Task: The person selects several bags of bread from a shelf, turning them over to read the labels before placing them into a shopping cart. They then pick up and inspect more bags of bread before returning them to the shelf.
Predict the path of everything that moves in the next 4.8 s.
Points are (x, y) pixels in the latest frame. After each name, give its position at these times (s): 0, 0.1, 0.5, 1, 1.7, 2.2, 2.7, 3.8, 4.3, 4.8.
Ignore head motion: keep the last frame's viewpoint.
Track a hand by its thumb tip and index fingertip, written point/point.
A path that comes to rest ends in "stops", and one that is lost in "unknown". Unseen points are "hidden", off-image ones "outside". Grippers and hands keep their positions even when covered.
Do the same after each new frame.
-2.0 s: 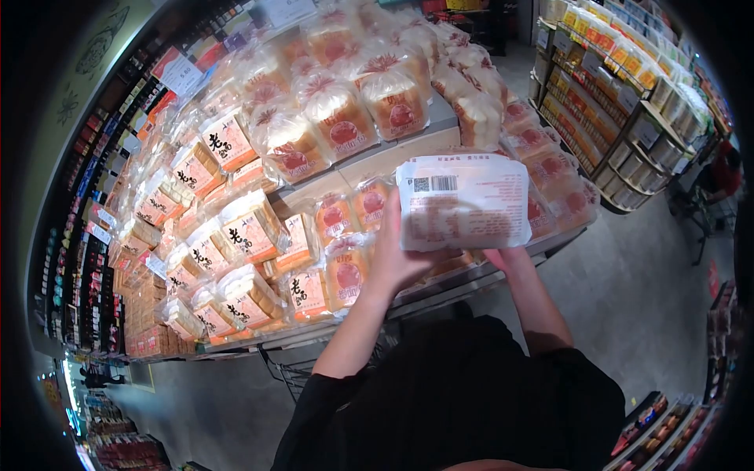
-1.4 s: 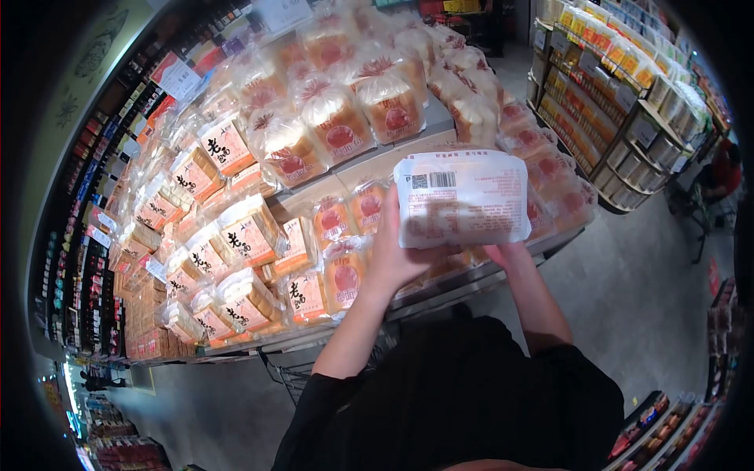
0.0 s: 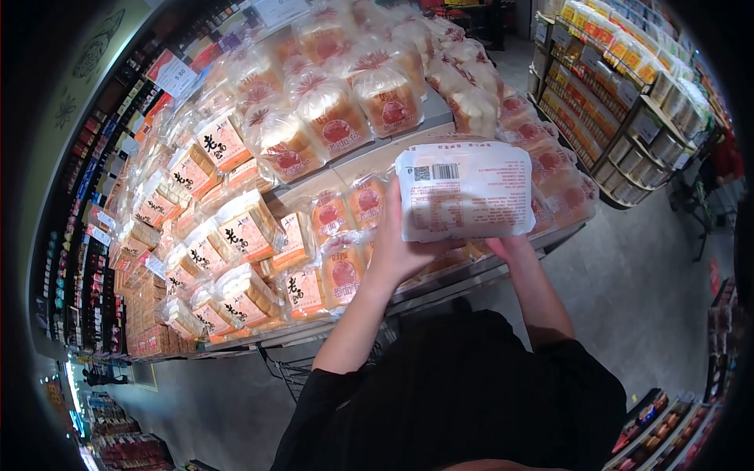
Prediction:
clear bread bag with red print: (464, 192) (465, 192) (437, 229) (324, 336) (278, 470) (312, 451) (339, 430) (336, 424) hidden hidden
left hand: (462, 242)/(414, 168) (463, 243)/(413, 168) (446, 293)/(399, 224) (352, 345)/(319, 332) (284, 452)/(257, 446) (319, 440)/(315, 439) (349, 426)/(343, 426) (355, 371)/(346, 363) (417, 286)/(414, 276) (491, 135)/(479, 114)
right hand: (500, 195)/(480, 180) (500, 195)/(479, 181) (486, 196)/(456, 196) (362, 259)/(340, 257) (294, 428)/(290, 433) (365, 405)/(350, 402) (396, 386)/(381, 383) (390, 379)/(382, 372) (496, 342)/(501, 340) (531, 344)/(531, 353)

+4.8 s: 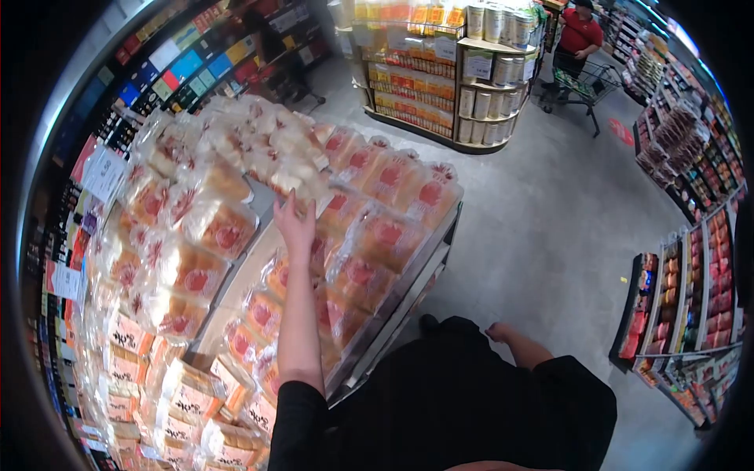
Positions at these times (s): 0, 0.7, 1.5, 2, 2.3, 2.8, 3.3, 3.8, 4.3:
clear bread bag with red print: (300, 185) (299, 146) (324, 216) (332, 279) (334, 285) (332, 289) (335, 325) (326, 360) (310, 368)
left hand: (312, 203)/(291, 190) (310, 155)/(286, 153) (307, 216)/(307, 210) (300, 293)/(303, 289) (316, 299)/(309, 289) (326, 306)/(334, 301) (307, 346)/(328, 329) (284, 413)/(314, 389) (282, 417)/(279, 398)
right hand: (484, 332)/(491, 338) (485, 305)/(490, 314) (478, 306)/(482, 308) (391, 241)/(387, 224) (361, 272)/(346, 242) (356, 277)/(342, 246) (342, 293)/(336, 265) (317, 347)/(305, 354) (302, 357)/(294, 362)

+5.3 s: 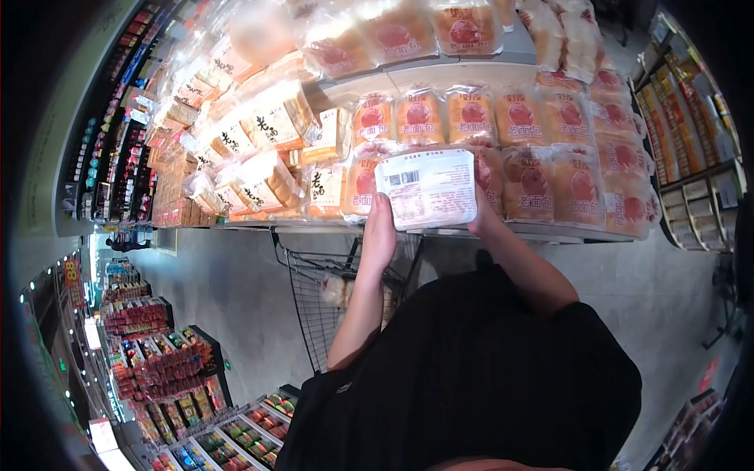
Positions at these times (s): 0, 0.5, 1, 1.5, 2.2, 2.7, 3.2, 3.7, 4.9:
clear bread bag with red print: (428, 187) (430, 190) (429, 194) (424, 196) (432, 199) (427, 191) (433, 188) (446, 202) (340, 301)
left hand: (381, 193)/(386, 179) (380, 196)/(397, 187) (375, 201)/(393, 192) (367, 203)/(391, 189) (435, 246)/(412, 202) (428, 228)/(405, 200) (424, 225)/(408, 196) (397, 224)/(400, 191) (359, 309)/(336, 287)
right hand: (462, 174)/(443, 163) (460, 179)/(444, 167) (463, 173)/(443, 170) (464, 171)/(445, 167) (450, 191)/(446, 170) (461, 175)/(444, 167) (470, 170)/(450, 164) (488, 158)/(453, 159) (336, 302)/(321, 297)

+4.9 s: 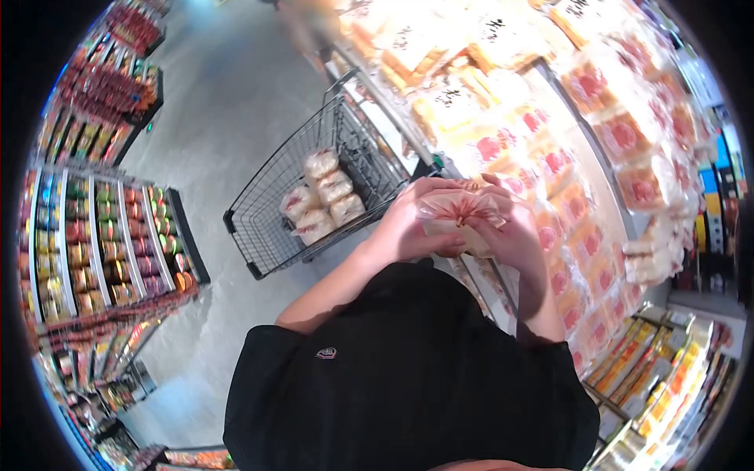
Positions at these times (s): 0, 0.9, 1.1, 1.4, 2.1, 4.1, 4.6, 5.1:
clear bread bag with red print: (463, 220) (285, 190) (289, 180) (292, 173) (291, 170) (297, 174) stops
clear bread bag with red print: (652, 268) (652, 268) (652, 268) (652, 268) (652, 268) (652, 268) (652, 279) (653, 290)
left hand: (457, 241)/(466, 205) (279, 191)/(277, 189) (282, 184)/(282, 181) (282, 175)/(278, 171) (299, 196)/(293, 186) unknown
right hand: (467, 220)/(465, 201) (422, 211)/(427, 199) (428, 222)/(431, 212) (424, 226)/(429, 217) (413, 234)/(425, 225) unknown

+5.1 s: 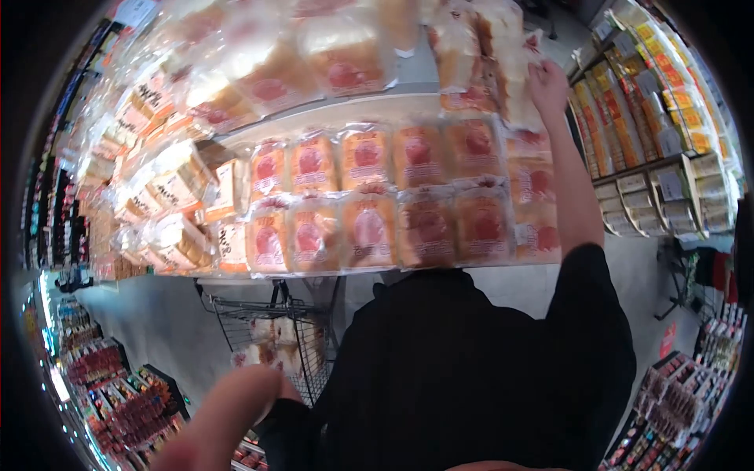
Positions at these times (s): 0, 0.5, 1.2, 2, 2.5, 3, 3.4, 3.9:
clear bread bag with red print: (520, 85) (453, 229) (373, 243) (377, 240) (373, 235) (377, 238) (375, 238) (378, 244)
left hand: outside (368, 233)/(391, 214) (325, 246)/(367, 258) (333, 247)/(379, 261) (344, 250)/(377, 263) (352, 257)/(376, 263) (348, 256)/(380, 266) (355, 263)/(379, 268)
right hand: (530, 70)/(540, 68) (504, 165)/(506, 149) (413, 219)/(388, 215) (429, 213)/(393, 210) (430, 207)/(395, 206) (420, 217)/(399, 213) (411, 221)/(404, 211) (415, 227)/(398, 221)

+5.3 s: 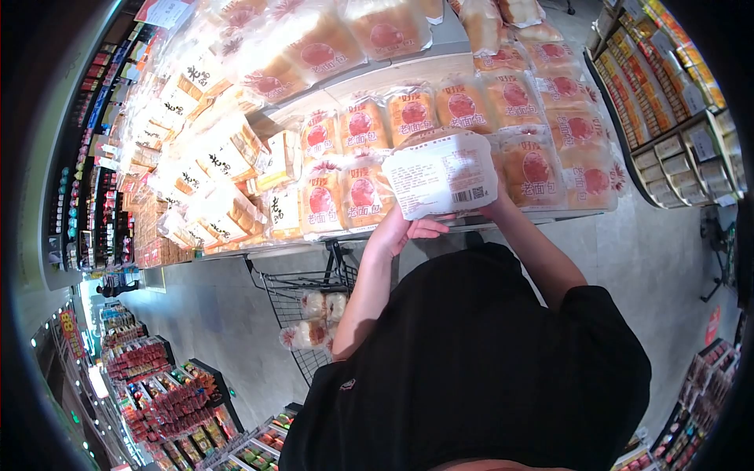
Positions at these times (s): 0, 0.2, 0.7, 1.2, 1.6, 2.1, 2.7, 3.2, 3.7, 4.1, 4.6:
clear bread bag with red print: (441, 173) (440, 172) (450, 137) (468, 146) (465, 156) (331, 288) (309, 323) (326, 311) stops
left hand: (419, 190)/(441, 199) (411, 188)/(441, 196) (396, 163)/(421, 159) (448, 150)/(426, 109) (449, 166)/(421, 135) (313, 302)/(299, 293) (303, 327)/(299, 332) (317, 311)/(305, 311) (334, 269)/(340, 272) (399, 215)/(398, 219) (435, 190)/(430, 189)
right hand: (475, 154)/(457, 152) (484, 136)/(460, 133) (500, 99)/(468, 92) (491, 120)/(484, 128) (485, 127)/(480, 138) (363, 219)/(357, 218) (367, 314)/(370, 312) (383, 312)/(385, 308) (401, 296)/(407, 296) (449, 245)/(446, 248) (505, 125)/(501, 118)

